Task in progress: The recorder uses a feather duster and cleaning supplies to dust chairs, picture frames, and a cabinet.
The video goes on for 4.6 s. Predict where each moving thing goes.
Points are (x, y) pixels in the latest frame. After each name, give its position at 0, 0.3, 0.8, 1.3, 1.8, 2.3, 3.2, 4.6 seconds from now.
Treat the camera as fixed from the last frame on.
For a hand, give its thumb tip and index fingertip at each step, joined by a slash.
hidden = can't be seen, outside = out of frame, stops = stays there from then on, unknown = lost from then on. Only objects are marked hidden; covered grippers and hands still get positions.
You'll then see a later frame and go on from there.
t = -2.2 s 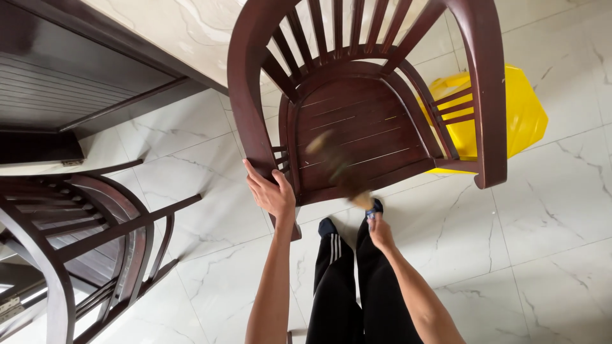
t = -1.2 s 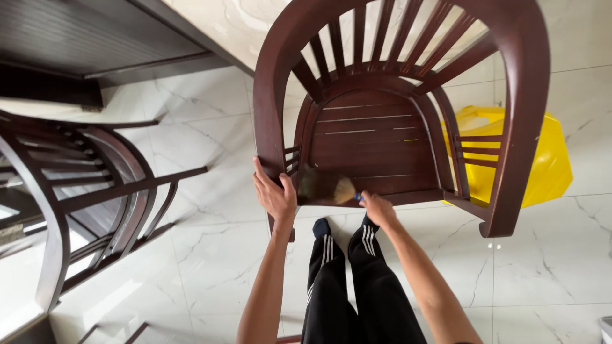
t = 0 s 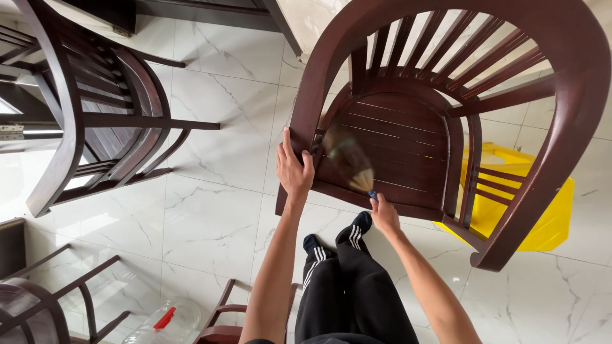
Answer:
feather duster with blue handle: (354, 164) (339, 188) (339, 191) (396, 121) (380, 132) (388, 121) (393, 102) (433, 100)
right hand: (370, 201)/(374, 200) (359, 231)/(359, 234) (359, 234)/(361, 235) (391, 189)/(396, 179) (386, 192)/(390, 183) (387, 188)/(388, 180) (390, 168)/(390, 161) (407, 182)/(407, 173)

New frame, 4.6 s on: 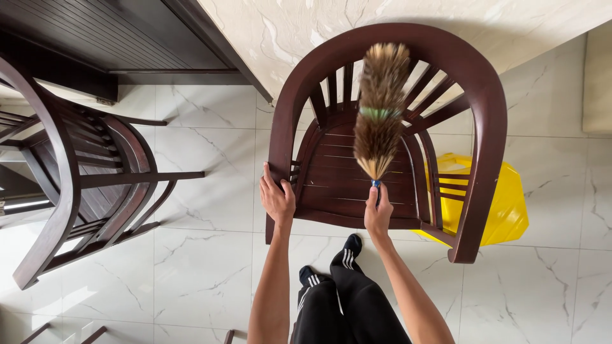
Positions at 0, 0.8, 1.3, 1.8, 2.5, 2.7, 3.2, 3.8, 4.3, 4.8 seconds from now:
feather duster with blue handle: (379, 119) (371, 122) (387, 147) (386, 122) (402, 128) (406, 115) (403, 130) (415, 144) (408, 150) (426, 144)
right hand: (372, 188)/(372, 181) (371, 172)/(373, 167) (380, 205)/(382, 197) (382, 174)/(378, 173) (392, 185)/(390, 181) (397, 169)/(392, 166) (398, 182)/(391, 180) (405, 194)/(400, 190) (399, 194)/(391, 192) (408, 193)/(399, 187)

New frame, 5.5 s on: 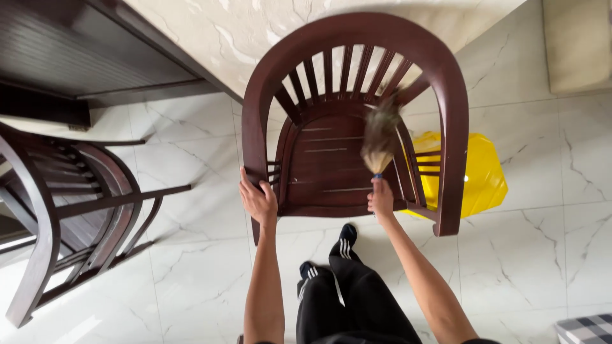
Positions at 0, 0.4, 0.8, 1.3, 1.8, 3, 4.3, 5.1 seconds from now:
feather duster with blue handle: (381, 139) (402, 179) (388, 198) (283, 229) (206, 302) outside outside outside
left hand: (261, 182)/(241, 167) (261, 175)/(240, 162) (261, 175)/(239, 161) (265, 253)/(253, 232) outside outside outside outside
right hand: (379, 179)/(374, 180) (388, 223)/(389, 224) (384, 241)/(385, 241) (313, 278)/(315, 273) (248, 303)/(254, 305) outside outside outside

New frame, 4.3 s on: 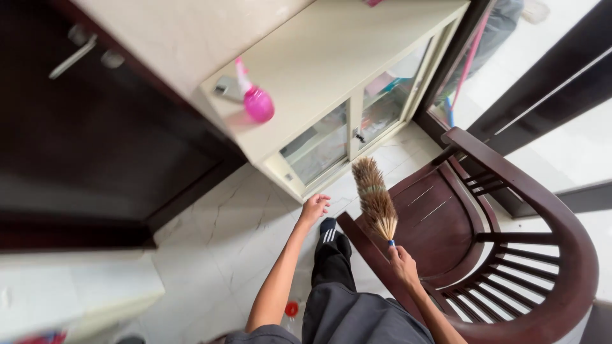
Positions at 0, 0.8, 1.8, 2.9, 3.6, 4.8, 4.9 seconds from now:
feather duster with blue handle: (378, 204) (452, 236) (553, 278) (501, 289) (545, 196) (476, 206) (471, 212)
dark wooden armchair with slatted back: (459, 234) (449, 251) (443, 237) (416, 238) (415, 225) (378, 235) (374, 236)
left hand: (326, 200)/(330, 198) (352, 238)/(346, 239) (371, 231)/(346, 232) (346, 216)/(319, 213) (349, 228)/(322, 222) (328, 227)/(311, 221) (325, 225)/(307, 219)
right hand: (392, 244)/(389, 250) (432, 270)/(436, 282) (496, 315)/(499, 331) (447, 319)/(448, 335) (522, 250)/(528, 258) (476, 263)/(485, 260) (471, 267)/(480, 263)

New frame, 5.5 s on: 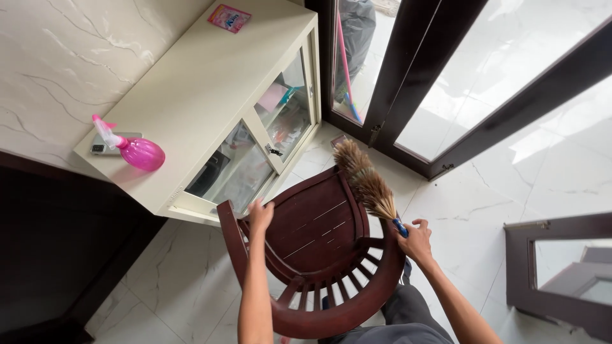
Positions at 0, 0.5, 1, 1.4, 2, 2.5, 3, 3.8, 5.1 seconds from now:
feather duster with blue handle: (369, 186) (378, 154) (323, 91) (264, 51) (231, 10) (219, 28) (203, 46) (209, 69) outside
dark wooden armchair with slatted back: (314, 239) (296, 240) (296, 240) (296, 240) (296, 240) (296, 240) hidden hidden hidden
left hand: (273, 202)/(262, 196) (346, 140)/(338, 136) (280, 113)/(271, 110) (235, 93)/(213, 94) (239, 83)/(203, 94) (241, 80)/(204, 92) (161, 37)/(149, 49) outside outside
right hand: (393, 230)/(399, 228) (410, 183)/(421, 187) (366, 107)/(370, 119) (311, 62)/(317, 64) (278, 23)/(279, 21) (264, 34)/(263, 29) (245, 42)/(238, 28) (256, 74)/(248, 64) outside

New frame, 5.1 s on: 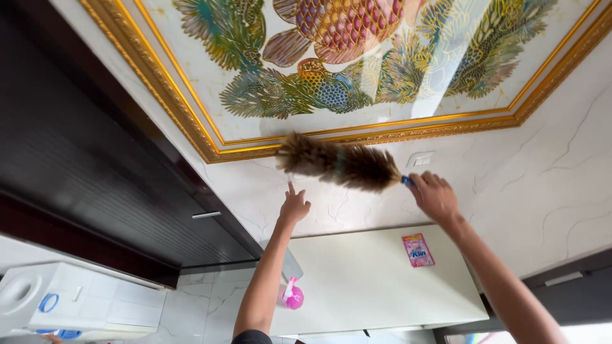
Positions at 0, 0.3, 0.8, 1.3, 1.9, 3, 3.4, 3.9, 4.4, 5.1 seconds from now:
feather duster with blue handle: (346, 165) (343, 164) (316, 157) (229, 163) (188, 164) outside outside outside hidden hidden
left hand: (308, 204)/(303, 190) (309, 209)/(302, 193) (307, 200)/(306, 192) (275, 199)/(277, 190) (215, 154)/(224, 151) outside outside outside outside outside
right hand: (409, 187)/(413, 180) (414, 163)/(416, 154) (382, 141)/(380, 131) (296, 141)/(289, 131) (271, 152)/(262, 140) outside outside outside outside unknown

